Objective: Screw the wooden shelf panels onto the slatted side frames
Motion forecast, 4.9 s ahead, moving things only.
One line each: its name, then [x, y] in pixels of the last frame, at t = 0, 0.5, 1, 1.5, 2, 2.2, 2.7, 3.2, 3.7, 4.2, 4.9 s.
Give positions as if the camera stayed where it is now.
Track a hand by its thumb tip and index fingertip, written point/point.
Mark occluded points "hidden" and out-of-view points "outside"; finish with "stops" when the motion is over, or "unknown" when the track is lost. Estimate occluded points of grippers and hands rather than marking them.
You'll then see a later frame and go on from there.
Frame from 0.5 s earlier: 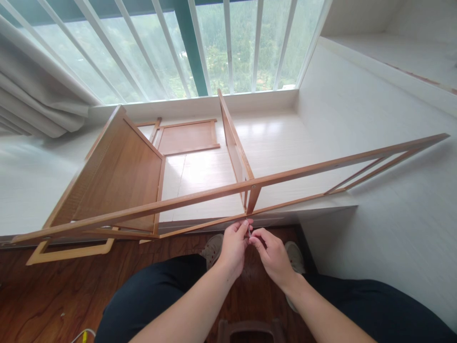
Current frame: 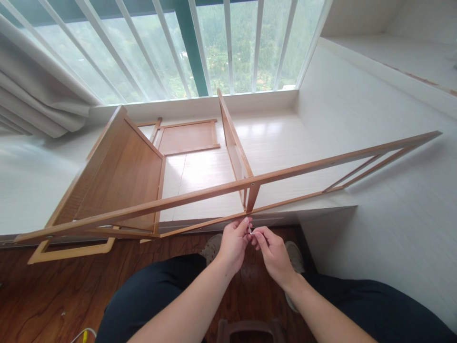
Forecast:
right hand: [256, 233]/[252, 240] [254, 230]/[252, 241] [256, 232]/[254, 240] [252, 238]/[253, 242] [249, 234]/[251, 238] [250, 232]/[251, 238] [252, 228]/[250, 237] [253, 229]/[253, 239] [253, 233]/[252, 239] [253, 235]/[252, 240] [254, 244]/[246, 234]

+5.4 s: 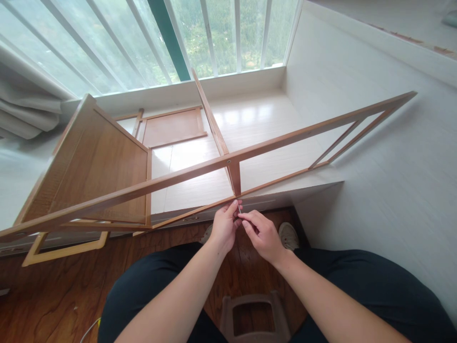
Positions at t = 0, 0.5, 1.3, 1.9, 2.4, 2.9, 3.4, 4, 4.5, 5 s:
small metal hex key: [239, 211] [241, 213] [240, 214] [240, 213] [241, 216] [241, 219] [242, 218] [241, 217] stops
right hand: [245, 222]/[236, 217] [246, 216]/[240, 215] [244, 217]/[241, 221] [243, 221]/[240, 224] [242, 221]/[241, 228] [242, 222]/[240, 228] [242, 222]/[241, 228] [243, 222]/[241, 227] [241, 224]/[241, 232] [241, 224]/[241, 232]

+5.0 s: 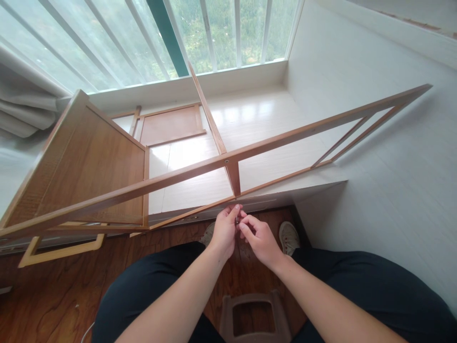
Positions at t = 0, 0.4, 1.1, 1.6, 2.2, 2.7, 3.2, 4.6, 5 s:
small metal hex key: [238, 220] [239, 221] [240, 221] hidden hidden hidden [248, 209] [242, 216] hidden
left hand: [243, 205]/[241, 208] [243, 204]/[241, 207] [246, 203]/[244, 204] [254, 201]/[251, 203] [265, 198]/[268, 202] [254, 195]/[256, 198] [251, 195]/[251, 199] [242, 199]/[244, 202] [241, 200]/[243, 203]
right hand: [240, 225]/[241, 233] [240, 224]/[240, 232] [242, 223]/[240, 223] [248, 221]/[243, 222] [256, 214]/[257, 221] [256, 214]/[251, 219] [252, 213]/[245, 214] [245, 219]/[240, 221] [243, 222]/[240, 221]

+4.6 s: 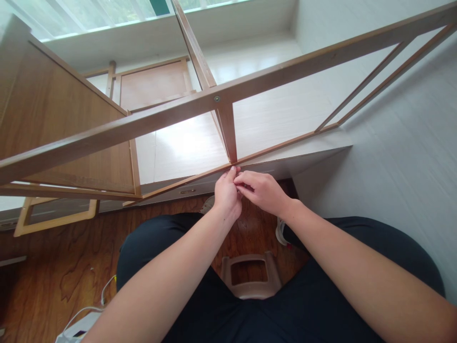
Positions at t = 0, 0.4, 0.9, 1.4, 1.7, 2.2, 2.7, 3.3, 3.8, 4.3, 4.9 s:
small metal hex key: [236, 183] hidden hidden hidden hidden hidden hidden hidden hidden [230, 170] [230, 171]
left hand: [236, 167]/[238, 170] [235, 167]/[238, 170] [234, 166]/[237, 170] [235, 166]/[238, 170] [236, 168]/[239, 170] [241, 172]/[242, 172] [235, 177]/[238, 178] [235, 165]/[237, 171] [236, 164]/[239, 170] [235, 170]/[235, 170] [234, 171]/[234, 171]

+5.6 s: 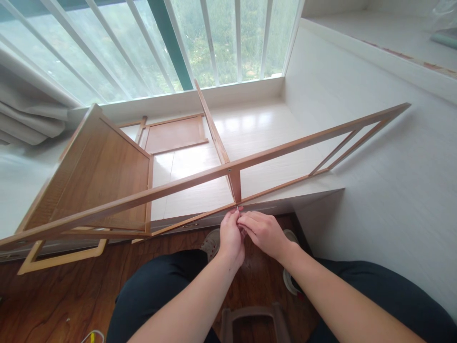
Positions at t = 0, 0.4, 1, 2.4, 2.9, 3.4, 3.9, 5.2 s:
left hand: [242, 212]/[241, 210] [241, 209]/[240, 209] [239, 208]/[240, 210] [240, 206]/[240, 210] [240, 205]/[241, 210] [239, 204]/[241, 210] [246, 211]/[247, 214] [240, 202]/[241, 208]

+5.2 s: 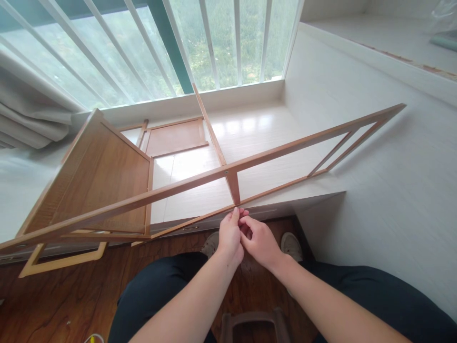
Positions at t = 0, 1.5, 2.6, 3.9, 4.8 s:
small metal hex key: [240, 220] [239, 213] hidden hidden [246, 211]
left hand: [240, 205]/[241, 211] [239, 206]/[244, 208] [240, 209]/[243, 213] [243, 211]/[249, 212] [247, 206]/[250, 209]
right hand: [239, 230]/[236, 228] [245, 222]/[239, 227] [241, 228]/[237, 231] [242, 225]/[238, 228] [248, 219]/[244, 220]

